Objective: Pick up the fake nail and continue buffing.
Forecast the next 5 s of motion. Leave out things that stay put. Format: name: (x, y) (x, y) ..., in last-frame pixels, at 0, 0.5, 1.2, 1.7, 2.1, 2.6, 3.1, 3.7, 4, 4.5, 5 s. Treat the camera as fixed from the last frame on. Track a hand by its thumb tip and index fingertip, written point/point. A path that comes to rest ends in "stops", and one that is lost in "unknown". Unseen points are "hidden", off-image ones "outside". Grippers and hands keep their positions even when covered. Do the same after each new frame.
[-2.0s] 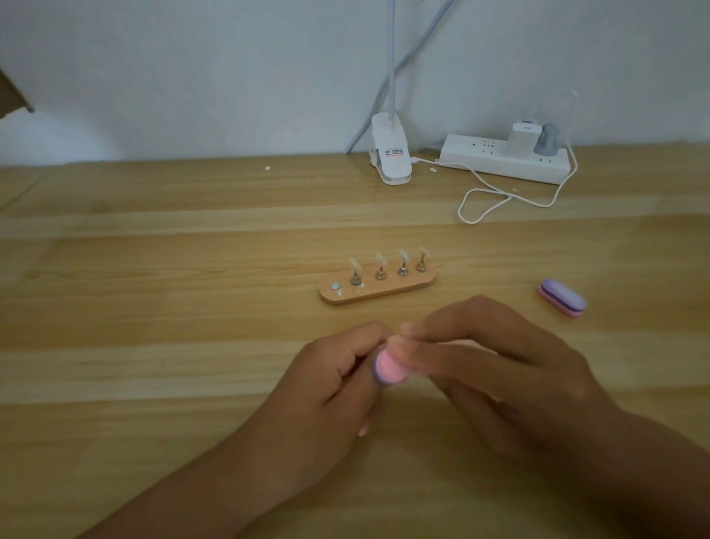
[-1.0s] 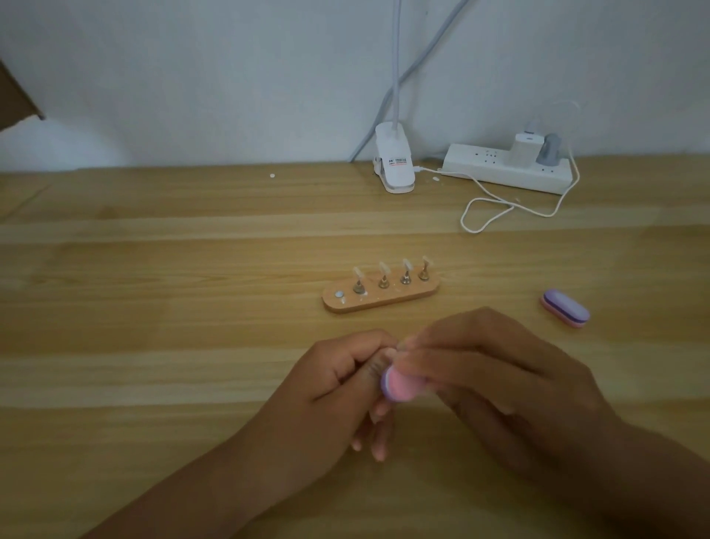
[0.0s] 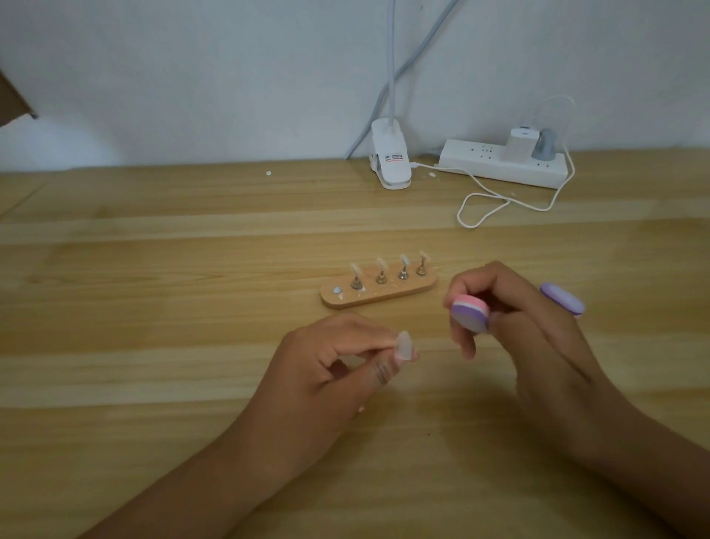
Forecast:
pink and purple nail buffer: (469, 313) (472, 343) (480, 333) (462, 334) (464, 284) (402, 232) (410, 262) (470, 314) (424, 338) (417, 342) (410, 359)
fake nail on metal peg: (404, 346) (411, 363) (413, 361) (408, 363) (323, 271) (340, 278) (339, 288) stops
fake nail on metal peg: (356, 278) (356, 278) (356, 278) (356, 278) (356, 278) (356, 278) (362, 281) (414, 337) hidden hidden hidden
left hand: (409, 353)/(424, 349) (420, 365)/(430, 362) (419, 370)/(434, 351) (415, 361)/(423, 365) (329, 279)/(334, 273) (350, 282)/(350, 265) (352, 292)/(336, 246) (427, 348)/(443, 341) (416, 347)/(416, 360) (406, 346)/(407, 362) (400, 347)/(407, 352)
right hand: (476, 317)/(446, 322) (422, 353)/(416, 345) (416, 358)/(426, 361) (413, 357)/(430, 361) (414, 299)/(415, 304) (364, 255)/(360, 240) (360, 281)/(355, 264) (467, 320)/(456, 311) (436, 340)/(412, 321) (430, 334)/(413, 314) (433, 352)/(404, 334)

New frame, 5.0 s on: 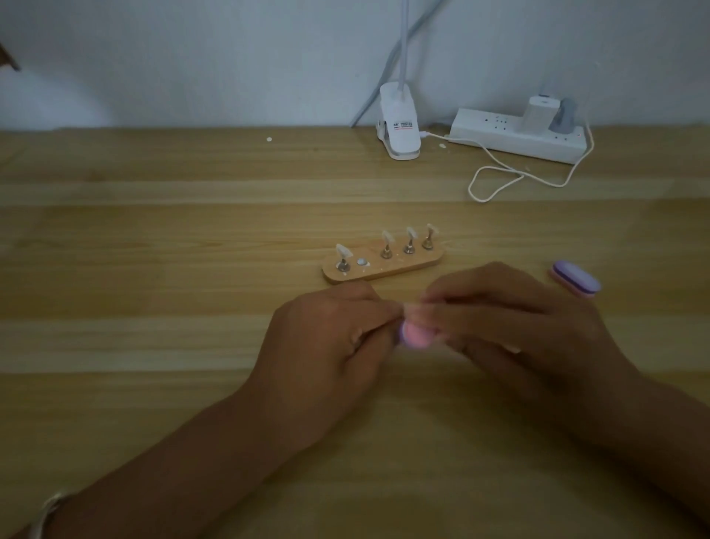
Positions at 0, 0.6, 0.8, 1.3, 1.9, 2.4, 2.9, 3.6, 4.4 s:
pink and purple nail buffer: (418, 332) (425, 310) (409, 328) (402, 346) (432, 301) (444, 290) (434, 333) (436, 314) (438, 308)
fake nail on metal peg: hidden hidden hidden hidden hidden (415, 309) (421, 320) (432, 337) hidden
left hand: (407, 320)/(414, 326) (407, 313)/(407, 330) (409, 315)/(408, 333) (419, 317)/(414, 351) (419, 310)/(405, 349) (417, 314)/(426, 340) (430, 331)/(453, 363) (436, 342)/(460, 385) (421, 312)/(397, 359)
right hand: (443, 326)/(412, 306) (437, 303)/(419, 280) (435, 315)/(406, 290) (426, 335)/(400, 312) (451, 296)/(433, 274) (467, 283)/(448, 272) (456, 313)/(447, 293) (453, 304)/(446, 295) (462, 294)/(444, 271)

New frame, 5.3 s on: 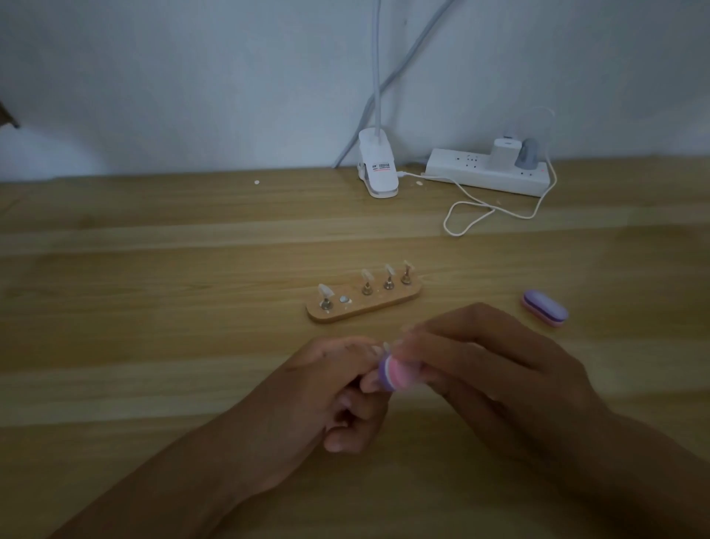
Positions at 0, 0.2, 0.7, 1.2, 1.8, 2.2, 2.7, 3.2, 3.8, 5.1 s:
pink and purple nail buffer: (397, 372) (384, 395) (439, 303) (415, 332) (459, 354) (468, 346) (470, 320) (397, 247) (385, 264) (410, 331)
fake nail on metal peg: (385, 348) (384, 347) (385, 341) (392, 349) (399, 357) (394, 345) (388, 329) (346, 271) (341, 291) (341, 291)
fake nail on metal peg: (367, 283) (367, 283) (367, 283) (367, 283) (367, 283) (367, 283) (367, 283) (367, 283) hidden (385, 349)
left hand: (386, 348)/(367, 391) (384, 348)/(370, 400) (382, 342)/(370, 386) (399, 350)/(412, 368) (404, 364)/(422, 367) (406, 374)/(422, 379) (393, 337)/(405, 348) (319, 289)/(314, 267) (319, 321)/(326, 309) (394, 353)/(401, 352)
right hand: (419, 349)/(391, 337) (413, 365)/(384, 350) (452, 308)/(442, 287) (424, 336)/(411, 313) (409, 364)/(389, 348) (410, 382)/(406, 372) (394, 339)/(380, 321) (342, 279)/(336, 259) (348, 290)/(338, 270) (415, 345)/(393, 332)

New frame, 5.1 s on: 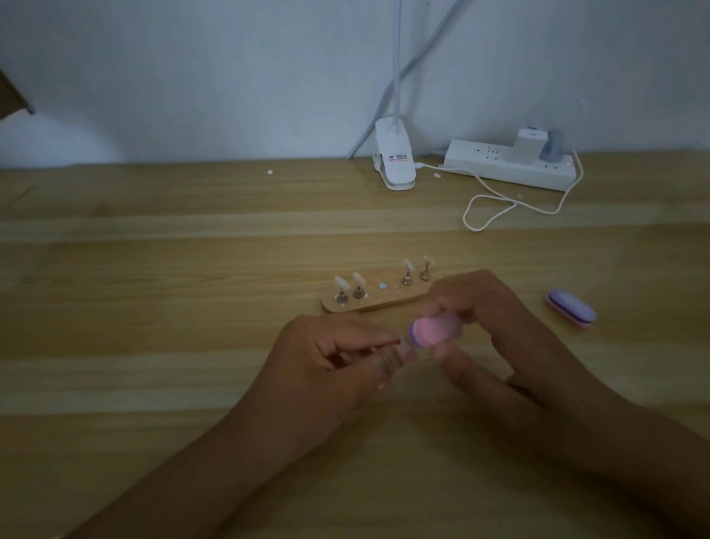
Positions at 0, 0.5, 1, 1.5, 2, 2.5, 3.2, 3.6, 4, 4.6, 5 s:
pink and purple nail buffer: (434, 330) (422, 340) (420, 342) (412, 356) (398, 375) (405, 365) (409, 358) (419, 335) (395, 373) (401, 363) (425, 330)
fake nail on metal peg: (406, 348) hidden hidden hidden hidden hidden (399, 330) hidden hidden hidden hidden
left hand: (416, 353)/(423, 352) (414, 359)/(420, 361) (416, 357)/(418, 366) (407, 357)/(419, 358) (412, 354)/(427, 346) (409, 349)/(430, 351) (404, 343)/(419, 350) (414, 344)/(424, 358) (419, 347)/(424, 355) (420, 346)/(423, 353) (407, 343)/(425, 373)
right hand: (440, 345)/(416, 331) (441, 331)/(413, 306) (438, 341)/(407, 314) (434, 339)/(402, 312) (399, 427)/(386, 393) (420, 371)/(399, 346) (431, 342)/(408, 326) (436, 338)/(409, 320) (424, 353)/(399, 323) (426, 346)/(403, 322) (442, 329)/(423, 309)

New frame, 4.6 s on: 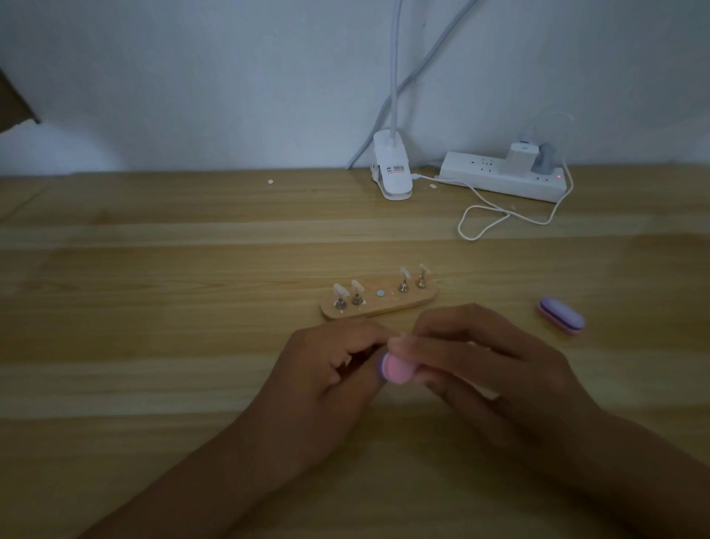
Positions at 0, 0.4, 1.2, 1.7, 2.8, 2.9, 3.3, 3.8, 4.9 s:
pink and purple nail buffer: (398, 367) (421, 335) (413, 368) (438, 322) (418, 364) (435, 321) (433, 336) (427, 341) (407, 392)
fake nail on metal peg: hidden hidden hidden (399, 357) (411, 359) (412, 359) (409, 348) (415, 361) (411, 347)
left hand: (416, 350)/(419, 357) (404, 347)/(420, 376) (411, 361)/(411, 400) (397, 360)/(387, 402) (420, 366)/(421, 385) (413, 363)/(419, 375) (412, 355)/(421, 358) (411, 364)/(423, 367) (414, 363)/(428, 363)
right hand: (422, 350)/(400, 328) (437, 334)/(419, 315) (436, 346)/(418, 345) (457, 314)/(434, 294) (427, 364)/(406, 342) (438, 332)/(416, 324) (445, 334)/(421, 322) (447, 327)/(419, 308) (434, 363)/(410, 342)

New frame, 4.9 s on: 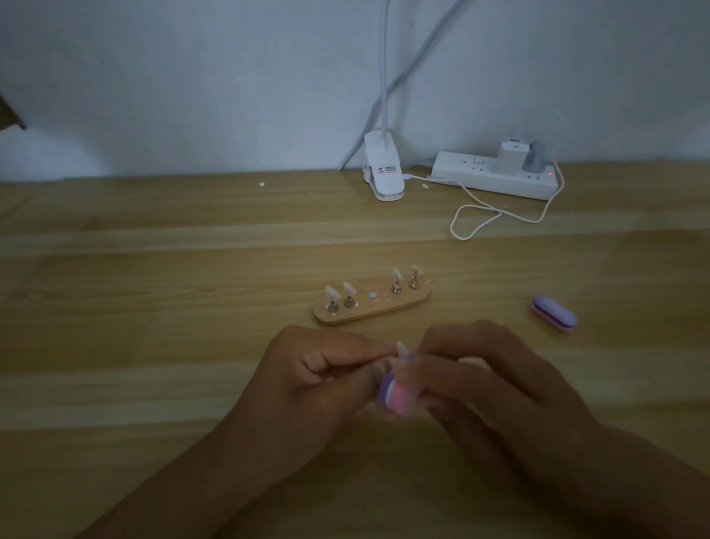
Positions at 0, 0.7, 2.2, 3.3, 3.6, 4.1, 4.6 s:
pink and purple nail buffer: (398, 396) (404, 373) (401, 375) (396, 278) (406, 271) (433, 275) (469, 316)
fake nail on metal peg: (402, 350) (392, 351) hidden (339, 284) (367, 287) stops
fake nail on metal peg: (396, 281) (396, 281) (396, 281) hidden hidden (398, 286) (398, 328)
left hand: (405, 367)/(419, 366) (400, 365)/(415, 375) (394, 364)/(390, 407) (341, 301)/(347, 292) (324, 317)/(326, 308) (328, 327)/(332, 322) (393, 351)/(412, 325)
right hand: (425, 366)/(401, 345) (412, 392)/(390, 390) (424, 355)/(400, 336) (346, 286)/(340, 271) (376, 288)/(368, 287) (401, 294)/(391, 278) (400, 340)/(376, 299)

